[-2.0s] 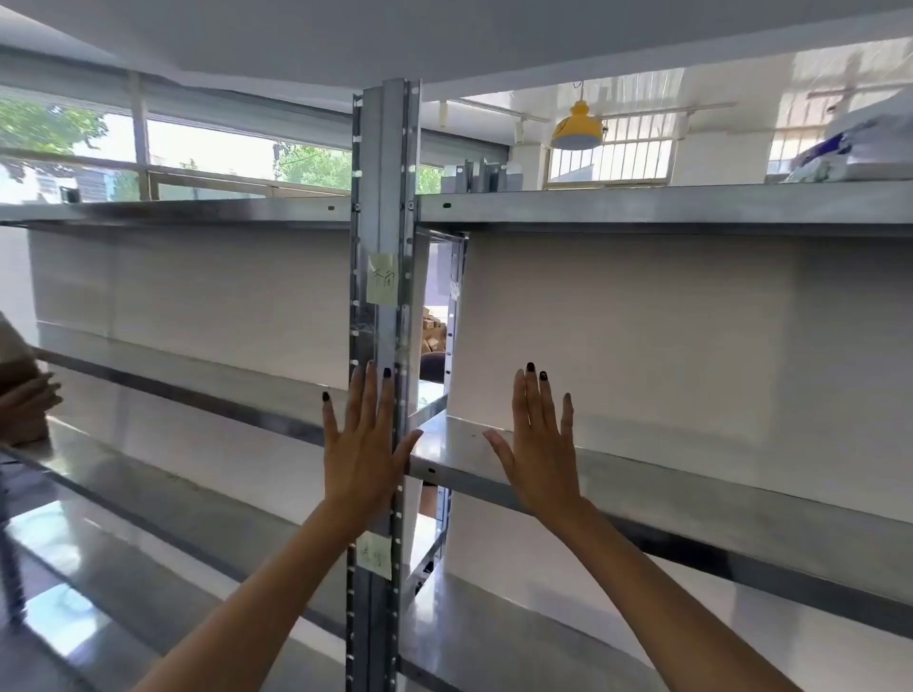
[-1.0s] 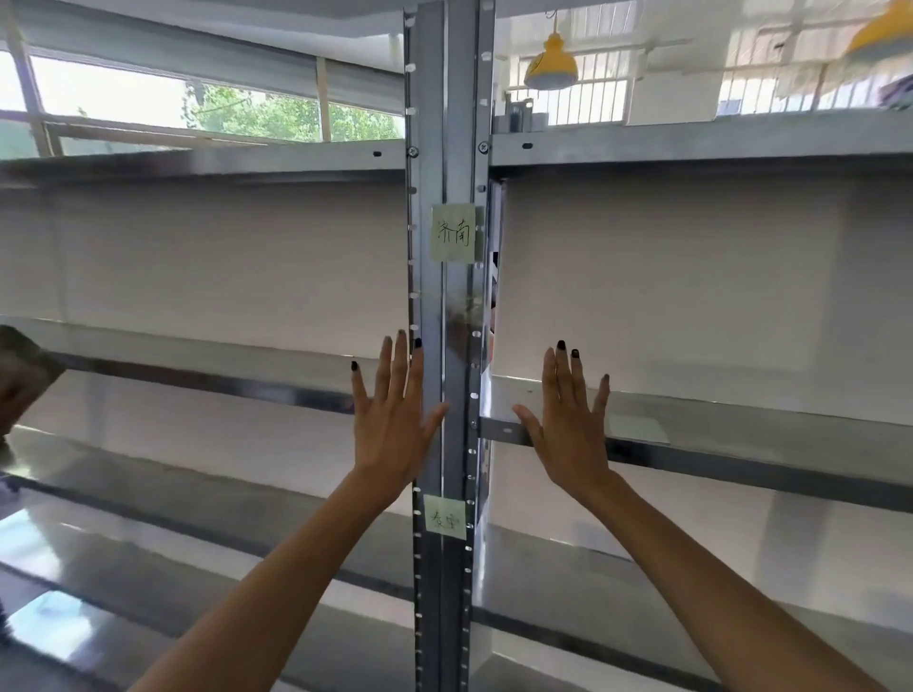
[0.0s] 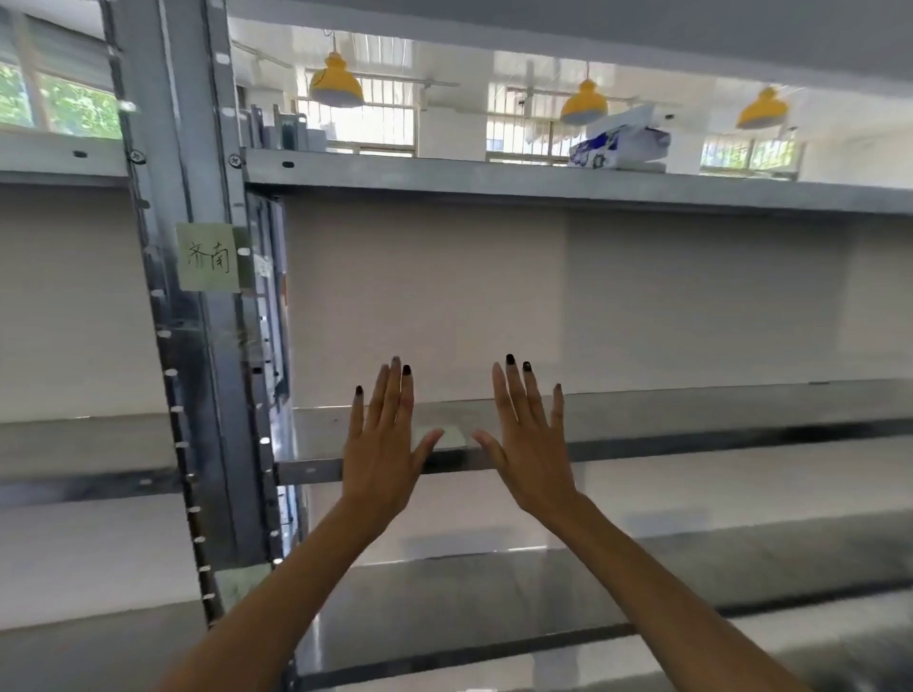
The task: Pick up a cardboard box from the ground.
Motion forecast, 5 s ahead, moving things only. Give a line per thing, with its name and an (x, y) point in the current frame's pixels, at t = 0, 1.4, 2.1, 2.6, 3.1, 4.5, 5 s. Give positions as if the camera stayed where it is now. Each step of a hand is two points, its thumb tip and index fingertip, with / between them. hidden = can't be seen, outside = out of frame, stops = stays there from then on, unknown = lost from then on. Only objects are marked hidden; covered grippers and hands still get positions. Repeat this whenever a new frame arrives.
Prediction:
left hand: (440, 427)/(401, 368) outside outside outside outside outside outside
right hand: (470, 428)/(500, 370) outside outside outside outside outside outside

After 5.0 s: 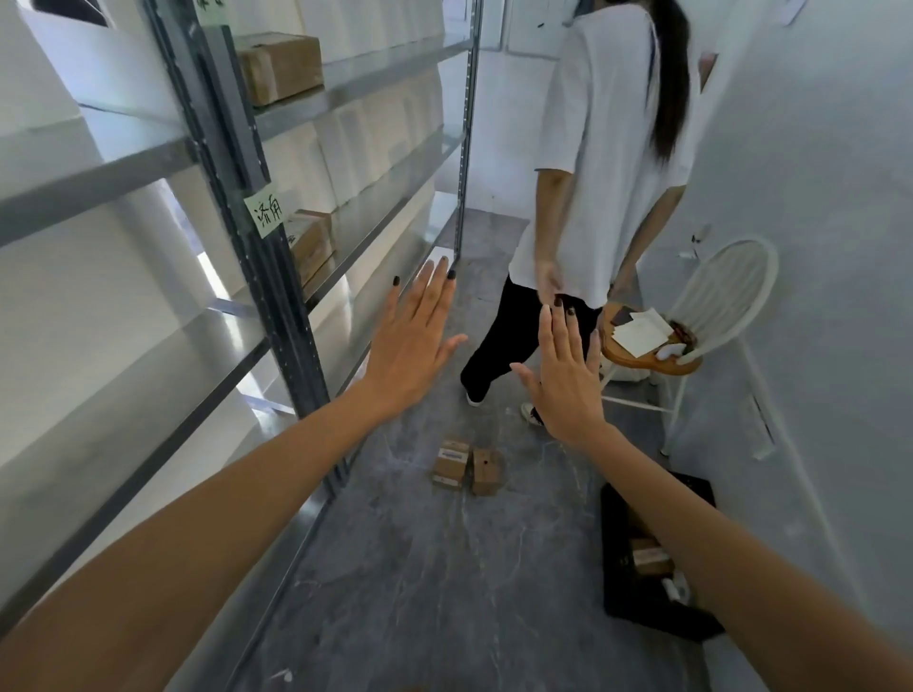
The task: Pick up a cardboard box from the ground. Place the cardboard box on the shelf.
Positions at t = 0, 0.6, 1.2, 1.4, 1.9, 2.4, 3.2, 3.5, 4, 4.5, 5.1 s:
cardboard box with white tape and green note: (452, 464) (452, 464) (452, 464) (452, 464) (452, 464) (452, 464) (454, 424) (463, 339) (464, 175) (447, 127) (389, 126)
left hand: (463, 331)/(446, 274) (447, 269)/(431, 225) (459, 275)/(444, 244) (457, 307)/(444, 285) (451, 323)/(441, 305) (437, 417)/(433, 406) (442, 421)/(444, 418) (442, 337)/(444, 334) (437, 177)/(433, 169) (420, 139)/(407, 130) (377, 139)/(349, 149)
right hand: (515, 360)/(549, 309) (481, 308)/(511, 264) (494, 307)/(515, 279) (495, 336)/(509, 311) (486, 353)/(496, 339) (475, 431)/(472, 435) (468, 429)/(463, 425) (479, 341)/(477, 334) (482, 188)/(488, 167) (473, 146)/(476, 117) (425, 145)/(417, 110)

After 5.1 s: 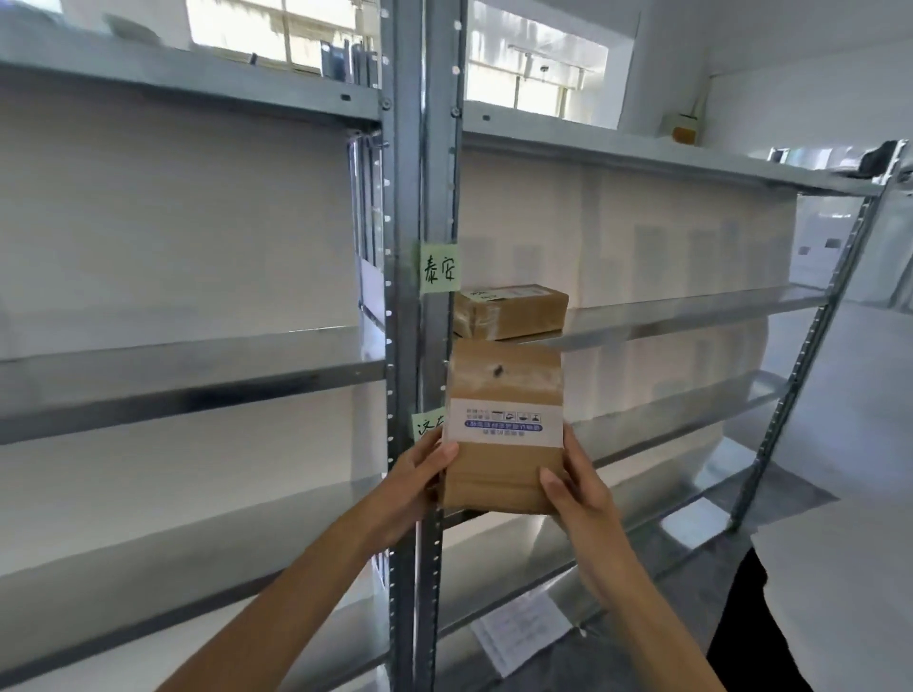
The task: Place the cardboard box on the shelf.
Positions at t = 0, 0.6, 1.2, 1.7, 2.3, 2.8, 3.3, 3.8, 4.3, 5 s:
cardboard box with white tape and green note: (504, 425) (152, 448) outside outside outside hidden hidden hidden hidden hidden
left hand: (463, 441)/(465, 427) (78, 482)/(139, 448) outside outside outside unknown
right hand: (536, 464)/(555, 415) (200, 488)/(237, 418) outside outside outside unknown

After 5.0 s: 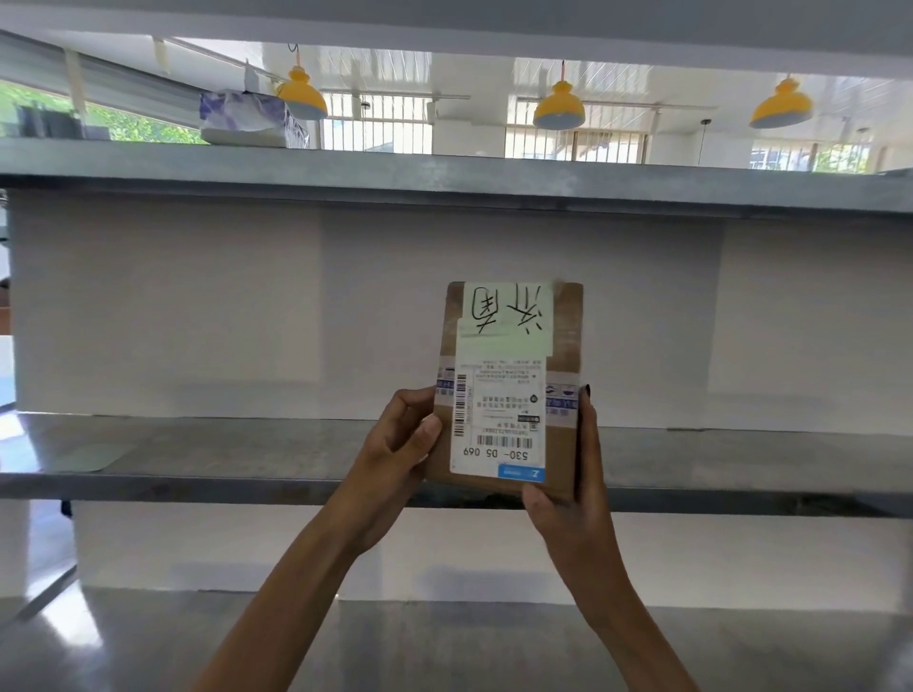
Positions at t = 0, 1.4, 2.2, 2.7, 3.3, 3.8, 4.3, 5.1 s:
cardboard box with white tape and green note: (508, 391) (479, 365) (519, 393) (545, 406) (515, 401) (420, 396) (172, 454) outside
left hand: (440, 423)/(447, 400) (415, 381)/(390, 364) (447, 422)/(422, 395) (476, 434)/(438, 362) (468, 462)/(443, 397) (341, 440)/(354, 398) (54, 504)/(102, 452) outside
right hand: (517, 483)/(564, 401) (506, 457)/(521, 400) (543, 461)/(548, 418) (612, 416)/(583, 391) (565, 399)/(543, 376) (459, 397)/(460, 361) (227, 442)/(241, 402) outside

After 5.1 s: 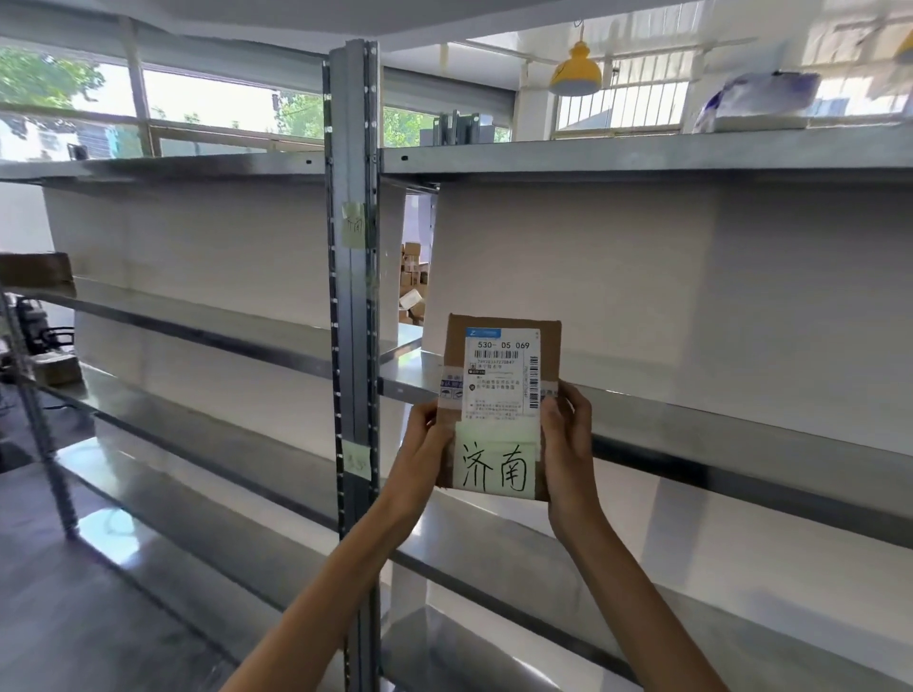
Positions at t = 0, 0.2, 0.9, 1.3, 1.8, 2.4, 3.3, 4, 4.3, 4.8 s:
cardboard box with white tape and green note: (498, 408) (490, 394) (473, 341) (463, 336) (439, 327) (418, 342) (426, 366) (428, 347) (431, 346) (447, 356)
left hand: (452, 422)/(459, 413) (445, 399)/(450, 394) (436, 332)/(438, 329) (423, 327)/(426, 324) (392, 326)/(396, 315) (357, 342)/(372, 329) (360, 360)/(373, 346) (381, 359)/(375, 326) (403, 340)/(391, 321) (417, 322)/(419, 325)
right hand: (541, 400)/(546, 379) (526, 390)/(530, 371) (500, 330)/(502, 320) (484, 324)/(489, 314) (444, 316)/(460, 301) (418, 334)/(433, 318) (429, 366)/(438, 347) (395, 372)/(438, 337) (419, 340)/(444, 323) (443, 326)/(473, 326)

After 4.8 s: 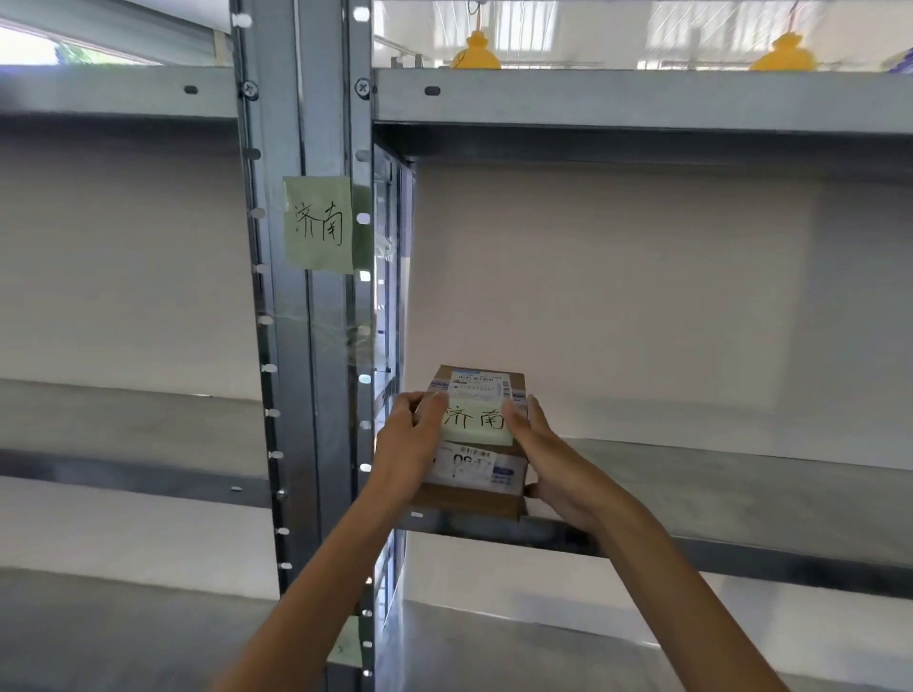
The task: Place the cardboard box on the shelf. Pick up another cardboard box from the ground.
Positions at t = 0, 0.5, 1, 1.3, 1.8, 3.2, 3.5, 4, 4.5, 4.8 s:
left hand: (436, 392)/(435, 395) (436, 377)/(438, 383) (460, 380)/(442, 343) (452, 426)/(434, 367) (390, 492)/(361, 397) outside outside unknown
right hand: (502, 401)/(522, 386) (511, 393)/(531, 383) (529, 386)/(561, 344) (532, 427)/(562, 368) (559, 506)/(586, 417) outside unknown

